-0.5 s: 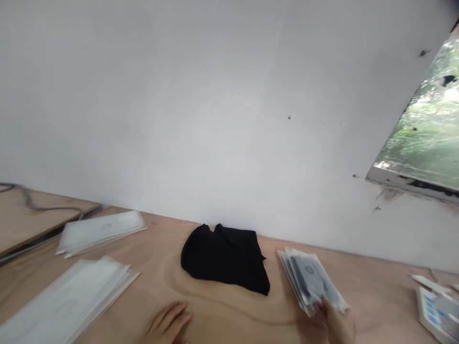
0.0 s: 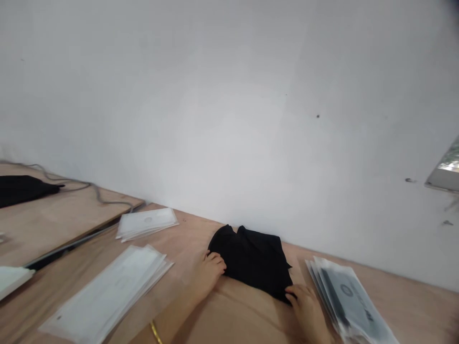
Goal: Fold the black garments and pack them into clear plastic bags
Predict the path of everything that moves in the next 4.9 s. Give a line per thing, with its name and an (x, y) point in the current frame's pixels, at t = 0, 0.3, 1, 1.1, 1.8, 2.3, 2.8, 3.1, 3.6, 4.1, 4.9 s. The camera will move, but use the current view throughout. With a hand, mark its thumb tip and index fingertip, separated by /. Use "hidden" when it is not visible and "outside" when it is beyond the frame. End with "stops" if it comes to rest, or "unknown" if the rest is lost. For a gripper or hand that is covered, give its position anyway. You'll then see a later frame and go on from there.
black garment: (251, 261) (249, 287) (230, 334) (230, 332) (227, 334) outside outside outside outside outside (237, 320)
left hand: (222, 267)/(228, 269) (203, 300)/(207, 309) (218, 330)/(220, 300) (223, 294)/(221, 280) (212, 286)/(220, 287) (222, 313)/(231, 298) (222, 327)/(224, 296) (227, 321)/(226, 297) (212, 322)/(217, 316) (198, 341)/(199, 319) unknown
right hand: (291, 291)/(285, 288) (295, 320)/(293, 320) (269, 309)/(263, 292) (274, 295)/(268, 281) (281, 300)/(274, 297) (275, 311)/(262, 296) (268, 327)/(266, 307) (272, 318)/(270, 316) (296, 340)/(295, 341) (287, 334)/(289, 330) (217, 342)/(226, 300)

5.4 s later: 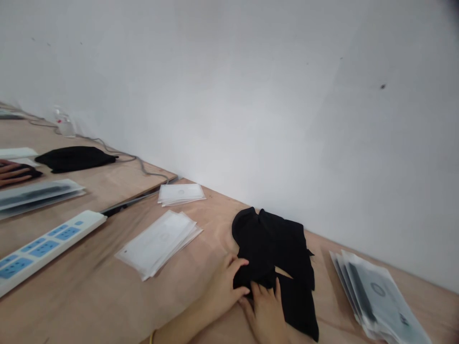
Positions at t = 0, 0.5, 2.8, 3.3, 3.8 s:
black garment: (276, 294) (280, 294) (279, 287) (284, 283) (264, 297)
clear plastic bag with logo: (156, 243) (156, 243) (156, 243) (156, 239) (229, 261)
left hand: (248, 289)/(250, 263) (247, 288)/(251, 291) (265, 263)/(259, 255) (174, 244)/(175, 248) (247, 272)/(248, 277)
right hand: (237, 296)/(243, 275) (250, 274)/(249, 254) (286, 276)/(287, 262) (289, 287)/(295, 269) (268, 285)/(269, 278)

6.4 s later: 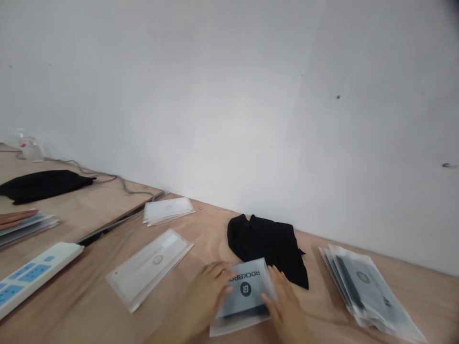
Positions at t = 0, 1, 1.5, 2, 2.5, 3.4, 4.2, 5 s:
black garment: (244, 296) (372, 269) hidden hidden hidden hidden hidden hidden
clear plastic bag with logo: (242, 295) (376, 272) (377, 281) stops
black garment: (269, 245) (269, 245) (267, 245) (257, 279) (252, 283) (251, 277) (248, 287) (253, 290)
left hand: (227, 296)/(234, 283) (234, 292)/(238, 269) (226, 250)/(240, 246) (217, 275)/(220, 278) (235, 284)/(231, 255) (245, 243)/(244, 238) (258, 291)/(257, 259) (248, 263)/(247, 257)
right hand: (266, 299)/(268, 278) (378, 286)/(381, 288) (324, 288)/(321, 274) (295, 297)/(289, 291) (261, 306)/(261, 276) (287, 257)/(285, 253) (267, 281)/(267, 261) (296, 270)/(294, 268)

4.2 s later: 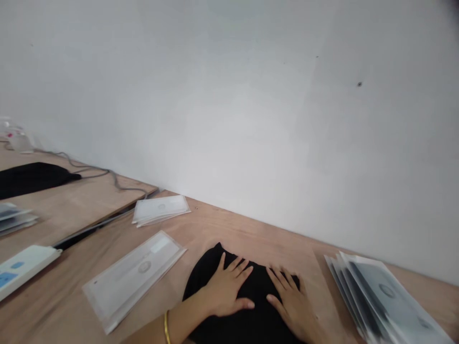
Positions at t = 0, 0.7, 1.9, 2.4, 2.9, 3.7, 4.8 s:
black garment: (245, 302) (251, 304) (263, 296) (283, 302) (287, 305) (271, 305) (265, 303)
left hand: (257, 309)/(257, 268) (246, 272)/(245, 264) (211, 257)/(205, 260) (247, 264)/(243, 252) (248, 313)/(259, 308) outside/(266, 327) (259, 277)/(262, 273)
right hand: (267, 293)/(267, 269) (300, 283)/(298, 280) (313, 284)/(318, 275) (235, 317)/(246, 291) (255, 285)/(251, 267) unknown

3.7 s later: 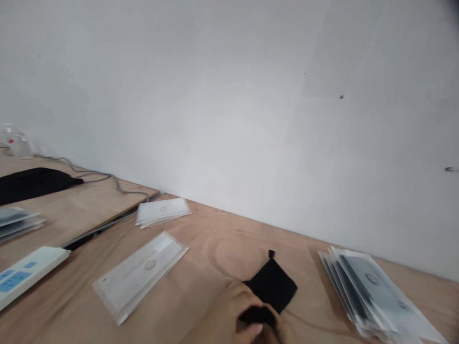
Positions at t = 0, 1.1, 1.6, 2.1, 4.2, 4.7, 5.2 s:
black garment: (268, 291) (263, 292) (258, 294) (254, 297) (236, 287) (235, 287) (244, 286)
clear plastic bag with logo: (141, 272) (141, 272) (143, 267) (212, 286) (233, 284) (231, 284) (243, 283)
left hand: (257, 327)/(264, 310) (258, 268)/(260, 266) (159, 279)/(160, 275) (235, 284)/(234, 291) (227, 331)/(229, 333) (235, 335)/(230, 339) (206, 305)/(213, 314)

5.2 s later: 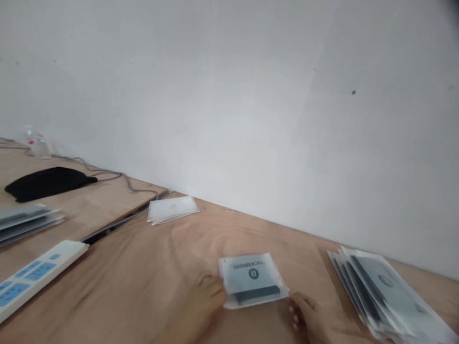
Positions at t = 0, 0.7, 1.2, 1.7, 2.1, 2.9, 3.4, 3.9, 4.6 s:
black garment: (253, 284) (253, 274) (318, 259) (390, 285) (393, 287) (263, 318) (250, 330) (255, 331) (258, 278)
clear plastic bag with logo: (252, 280) (252, 270) (318, 257) (394, 286) (397, 288) (260, 318) (246, 328) (250, 331) (198, 265)
left hand: (216, 301)/(223, 310) (260, 294)/(255, 261) (245, 268)/(245, 248) (248, 272)/(247, 255) (244, 286)/(242, 267) (249, 287)/(252, 291) (239, 286)/(242, 293) (245, 284)/(244, 294) (183, 260)/(185, 250)
right hand: (289, 291)/(294, 306) (254, 282)/(254, 263) (340, 272)/(336, 276) (390, 341)/outside (398, 321)/(381, 299) (257, 289)/(259, 296) (246, 283)/(252, 297) (273, 310)/(274, 318) (276, 266)/(272, 273)

